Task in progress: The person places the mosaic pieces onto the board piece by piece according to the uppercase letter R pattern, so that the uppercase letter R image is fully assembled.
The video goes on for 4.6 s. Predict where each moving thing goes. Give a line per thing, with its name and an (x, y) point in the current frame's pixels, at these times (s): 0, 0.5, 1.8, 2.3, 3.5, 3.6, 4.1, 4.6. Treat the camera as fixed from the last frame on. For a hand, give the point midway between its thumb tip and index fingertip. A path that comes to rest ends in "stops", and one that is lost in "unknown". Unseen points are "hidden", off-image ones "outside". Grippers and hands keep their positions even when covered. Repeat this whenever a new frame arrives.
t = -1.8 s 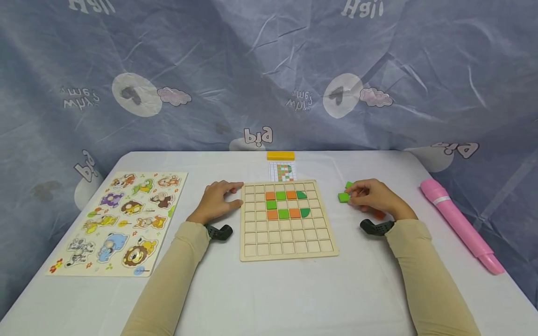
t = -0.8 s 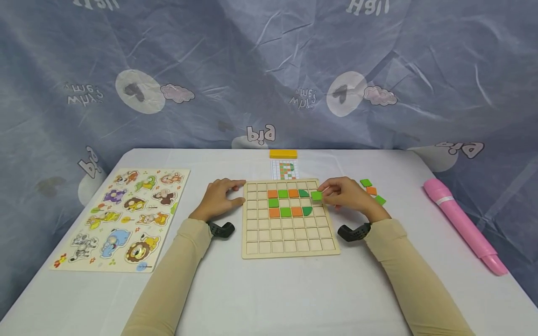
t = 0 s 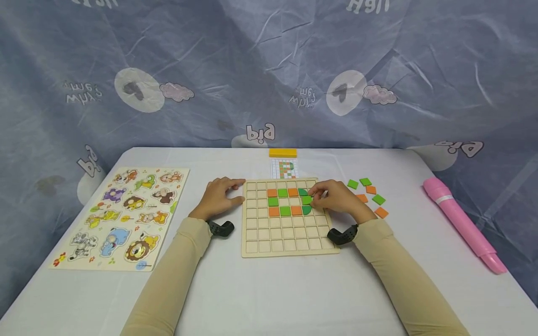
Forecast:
green square mosaic tile: (378, 199) (378, 199) (378, 199) (378, 199) (378, 201) (377, 200) (378, 199) (366, 195)
right hand: (316, 201) (315, 201) (347, 200) (380, 201) (388, 201) (387, 202) (388, 202) (376, 197)

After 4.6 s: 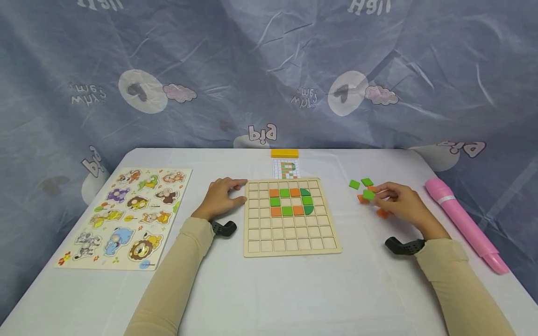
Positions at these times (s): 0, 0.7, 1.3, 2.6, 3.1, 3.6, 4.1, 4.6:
green square mosaic tile: (368, 195) (337, 201) (310, 208) (277, 221) stops
right hand: (378, 197) (348, 203) (322, 210) (289, 223) (288, 223) (307, 216) (340, 212) (382, 202)

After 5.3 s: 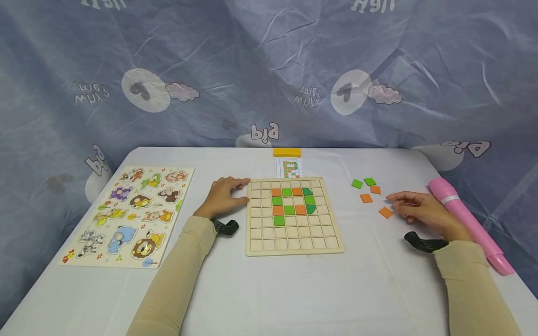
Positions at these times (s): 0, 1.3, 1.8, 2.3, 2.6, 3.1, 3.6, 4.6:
orange square mosaic tile: (386, 213) (379, 208) (359, 209) (341, 208) (330, 210) (315, 214) (301, 218) (290, 220)
right hand: (395, 206) (389, 210) (369, 210) (351, 211) (340, 213) (325, 217) (311, 220) (301, 221)

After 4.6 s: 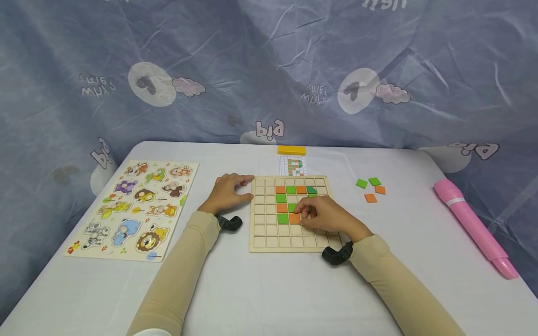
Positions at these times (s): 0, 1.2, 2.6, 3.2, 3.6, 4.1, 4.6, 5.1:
orange square mosaic tile: (371, 198) (371, 198) (371, 198) (369, 197) (359, 194) (338, 197) (316, 206) (296, 219)
right hand: (305, 219) (374, 191) (382, 198) (380, 198) (370, 196) (350, 200) (327, 210) (308, 222)

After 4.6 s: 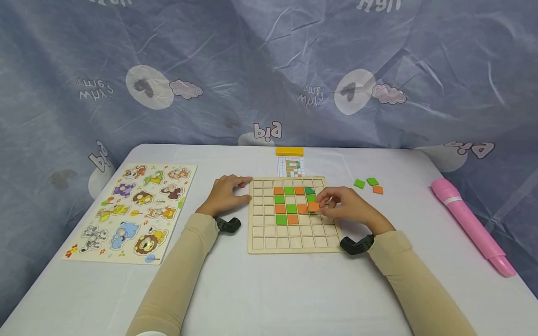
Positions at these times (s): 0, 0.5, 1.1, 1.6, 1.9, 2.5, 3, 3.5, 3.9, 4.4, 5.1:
orange square mosaic tile: (314, 206) (294, 219) (284, 229) stops
right hand: (325, 210) (306, 222) (295, 231) (294, 233) (293, 231) (320, 199) (361, 181) (371, 183) stops

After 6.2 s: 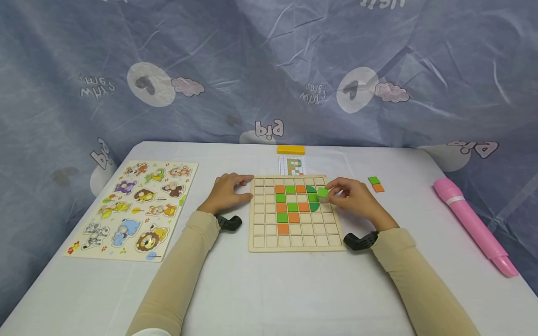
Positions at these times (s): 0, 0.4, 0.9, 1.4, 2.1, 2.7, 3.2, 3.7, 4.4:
green square mosaic tile: (323, 192) (309, 200) (297, 211) (286, 233) (284, 240) stops
right hand: (334, 195) (320, 203) (309, 213) (298, 233) (295, 242) (296, 236) (318, 206) (363, 184) (396, 183)

